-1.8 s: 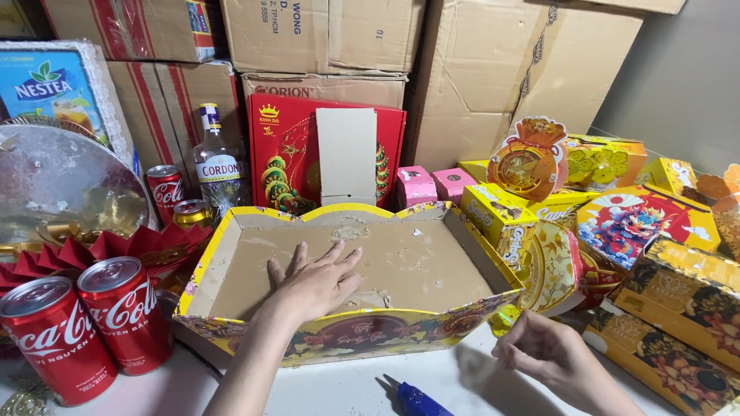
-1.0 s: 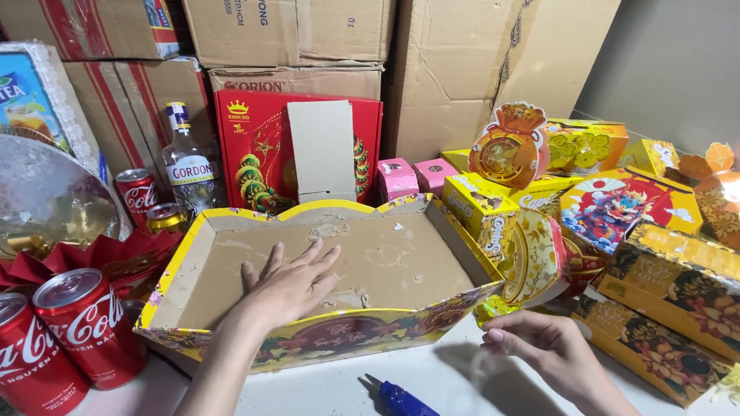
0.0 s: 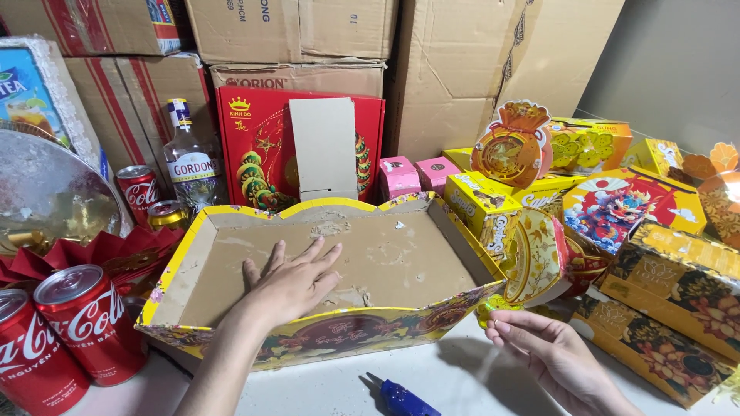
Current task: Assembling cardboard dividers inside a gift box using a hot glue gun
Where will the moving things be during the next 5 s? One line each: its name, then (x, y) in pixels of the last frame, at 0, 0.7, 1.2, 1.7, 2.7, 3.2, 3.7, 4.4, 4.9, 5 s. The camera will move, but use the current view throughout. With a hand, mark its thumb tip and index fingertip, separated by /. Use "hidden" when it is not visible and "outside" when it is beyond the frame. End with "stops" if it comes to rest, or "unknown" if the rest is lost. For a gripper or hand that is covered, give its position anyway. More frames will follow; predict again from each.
right hand: (505, 331)/(491, 315) (505, 328)/(490, 315) (504, 327)/(495, 315) (503, 327)/(493, 317) (484, 353)/(481, 339) (515, 314)/(513, 292) (430, 223)/(421, 211) (414, 216)/(406, 225) (402, 219)/(401, 226) (402, 219)/(406, 226)

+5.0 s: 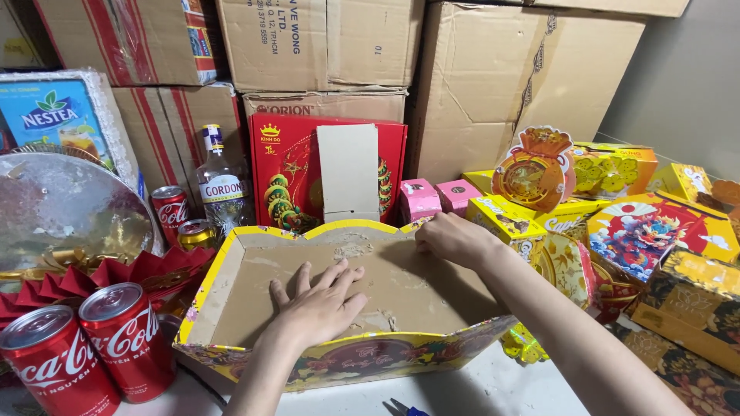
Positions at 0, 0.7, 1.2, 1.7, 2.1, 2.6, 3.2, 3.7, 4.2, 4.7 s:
small scrap of dried glue and paper: hidden hidden hidden hidden hidden (418, 227) (443, 295) (471, 369) stops
right hand: (426, 244)/(430, 252) (428, 249)/(434, 252) (424, 248)/(419, 248) (430, 243)/(421, 250) (430, 243)/(420, 248) (431, 226)/(423, 226) (510, 404)/(504, 391) (389, 233)/(374, 234) (388, 240)/(370, 237) (386, 249)/(366, 244)

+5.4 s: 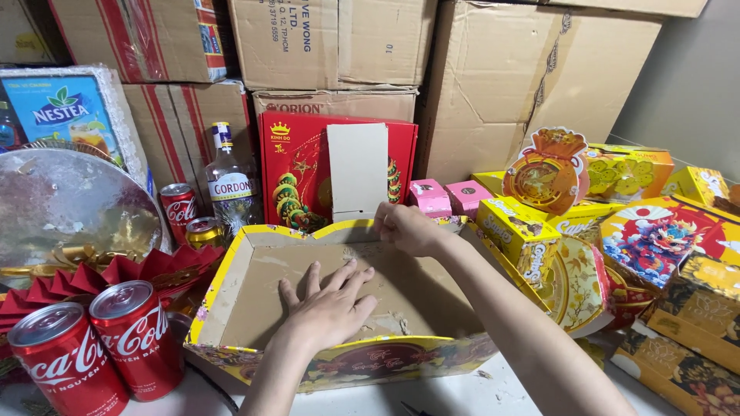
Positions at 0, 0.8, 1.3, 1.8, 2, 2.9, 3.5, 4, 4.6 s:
right hand: (391, 236)/(380, 234) (395, 251)/(379, 249) (385, 247)/(383, 238) (397, 250)/(375, 247) (396, 241)/(377, 240) (388, 245)/(382, 249) (398, 221)/(386, 223) (527, 386)/(527, 392) (537, 396)/(476, 360)

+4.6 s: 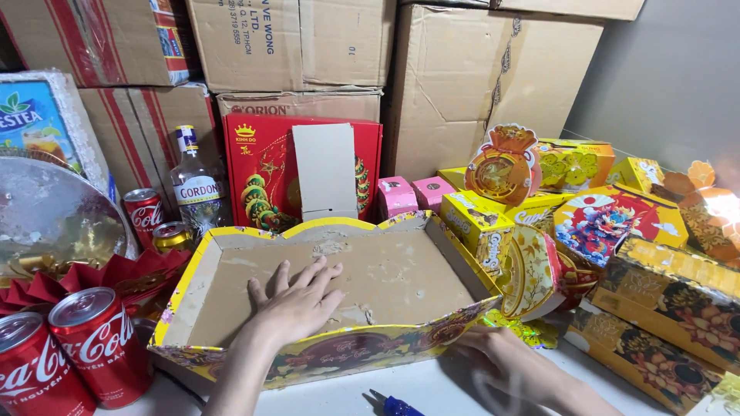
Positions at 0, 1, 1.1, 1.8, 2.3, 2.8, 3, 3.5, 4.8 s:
left hand: (336, 285)/(338, 266) (338, 286)/(339, 266) (338, 287)/(340, 267) (332, 292)/(337, 269) (329, 302)/(343, 292) (336, 300)/(337, 281) (333, 292)/(336, 270) (337, 295)/(330, 278) (336, 288)/(321, 284)
right hand: (494, 371)/(439, 343) (468, 376)/(456, 380) (470, 365)/(468, 379) (43, 411)/(49, 404) (107, 310)/(94, 302) (154, 258)/(145, 250) (76, 385)/outside (209, 245)/(191, 237) (163, 300)/(166, 299)

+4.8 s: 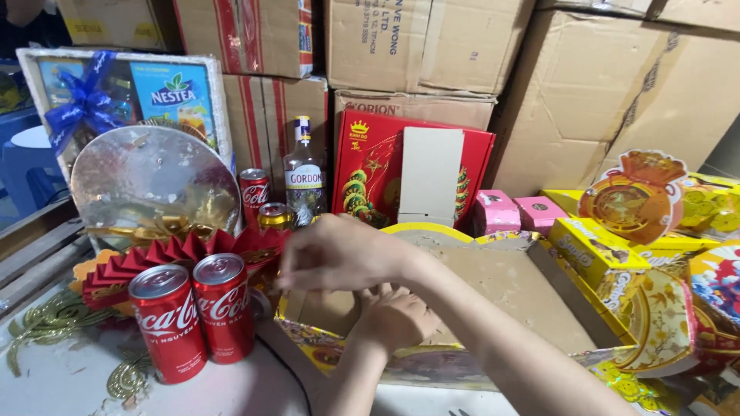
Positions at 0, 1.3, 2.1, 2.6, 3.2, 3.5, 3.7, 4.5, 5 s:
left hand: (433, 301)/(411, 292) (436, 302)/(430, 282) stops
right hand: (289, 285)/(289, 283) (419, 262)/(419, 268) (419, 252)/(406, 248) (422, 250)/(415, 253) (423, 248)/(417, 251) (418, 252)/(403, 249) (412, 253)/(409, 255) (424, 250)/(414, 249) (416, 258)/(409, 254)

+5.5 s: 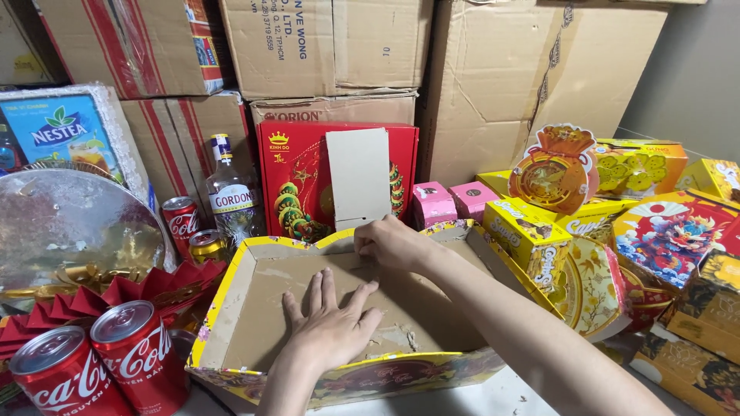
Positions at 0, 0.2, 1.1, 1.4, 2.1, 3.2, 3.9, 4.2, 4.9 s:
left hand: (373, 305)/(373, 282) (373, 305)/(374, 281) (373, 306)/(374, 282) (374, 306)/(374, 281) (375, 306)/(376, 284) (380, 310)/(365, 300) (375, 309)/(379, 280) (377, 305)/(348, 274) (375, 305)/(348, 274)
right hand: (371, 247)/(363, 254) (373, 250)/(341, 251) (375, 244)/(368, 248) (372, 247)/(365, 250) (371, 256)/(364, 251) (232, 315)/(229, 307) (333, 255)/(335, 255) (406, 301)/(400, 301) (404, 306)/(400, 307)

